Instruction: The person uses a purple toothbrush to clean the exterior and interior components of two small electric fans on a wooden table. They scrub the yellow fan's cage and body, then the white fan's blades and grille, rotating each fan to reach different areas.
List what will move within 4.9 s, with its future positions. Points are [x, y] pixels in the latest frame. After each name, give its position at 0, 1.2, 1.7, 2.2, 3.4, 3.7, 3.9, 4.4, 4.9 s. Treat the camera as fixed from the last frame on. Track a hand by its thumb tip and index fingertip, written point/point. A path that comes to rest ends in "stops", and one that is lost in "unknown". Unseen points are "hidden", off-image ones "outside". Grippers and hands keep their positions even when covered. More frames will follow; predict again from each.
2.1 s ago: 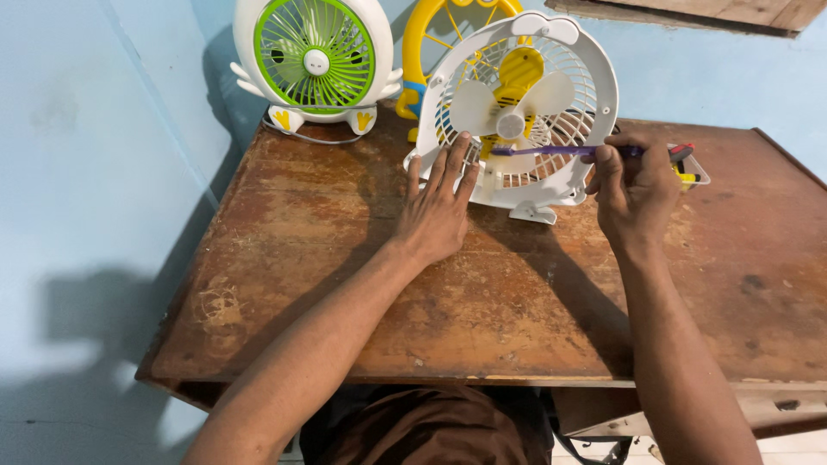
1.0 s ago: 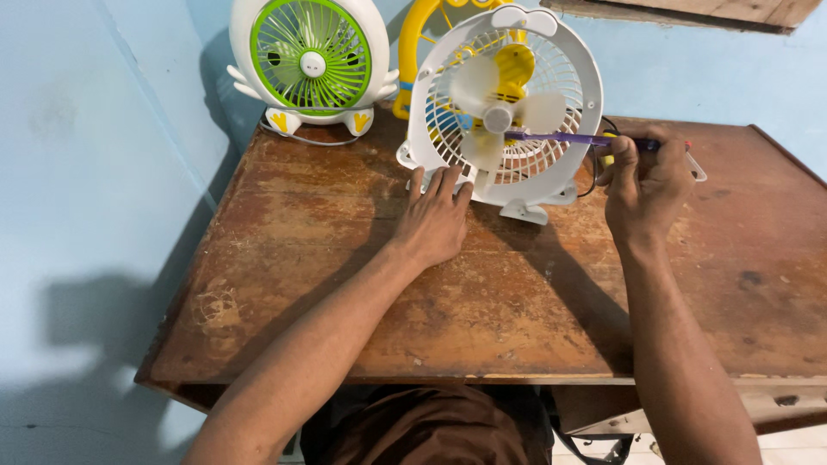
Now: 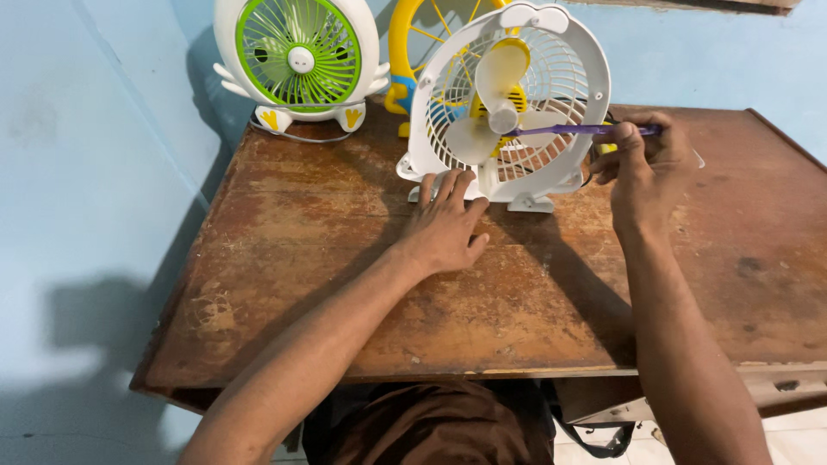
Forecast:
purple toothbrush: [580, 129] [559, 135] [557, 135] [556, 138] [572, 143] [568, 140] [578, 139] [567, 147] [572, 146]
right hand: [624, 121]/[625, 122] [601, 134]/[596, 129] [601, 136]/[595, 130] [601, 135]/[595, 131] [618, 131]/[616, 129] [611, 133]/[611, 131] [626, 130]/[624, 129] [605, 136]/[605, 132] [614, 137]/[612, 138]

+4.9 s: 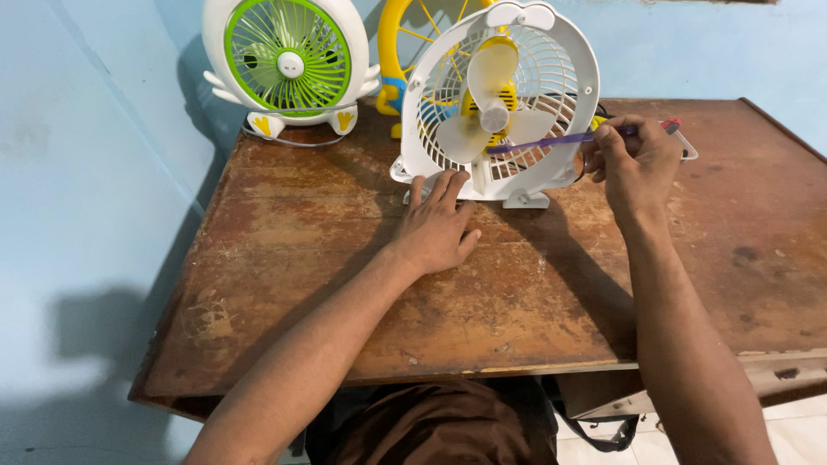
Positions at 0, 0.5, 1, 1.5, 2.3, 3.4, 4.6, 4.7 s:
purple toothbrush: [562, 139] [555, 147] [556, 158] [563, 149] [572, 144] [575, 146] [571, 152] [569, 145]

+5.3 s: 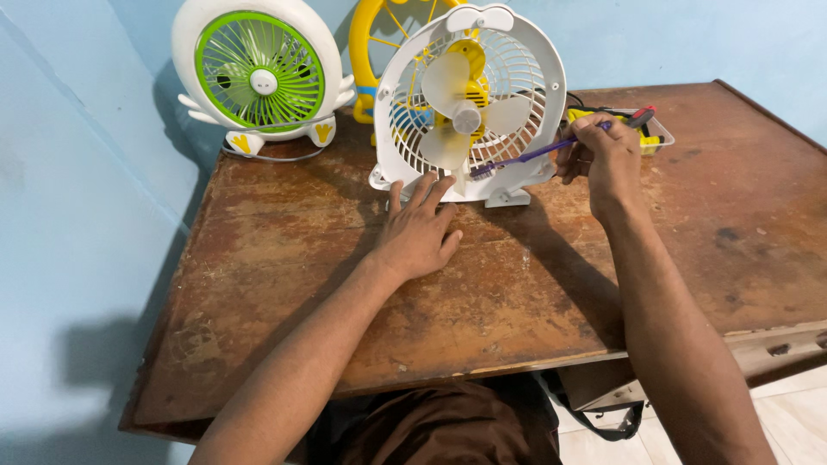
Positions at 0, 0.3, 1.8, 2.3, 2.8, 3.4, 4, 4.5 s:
purple toothbrush: [540, 151] [540, 151] [539, 142] [543, 131] [559, 125] [545, 144] stops

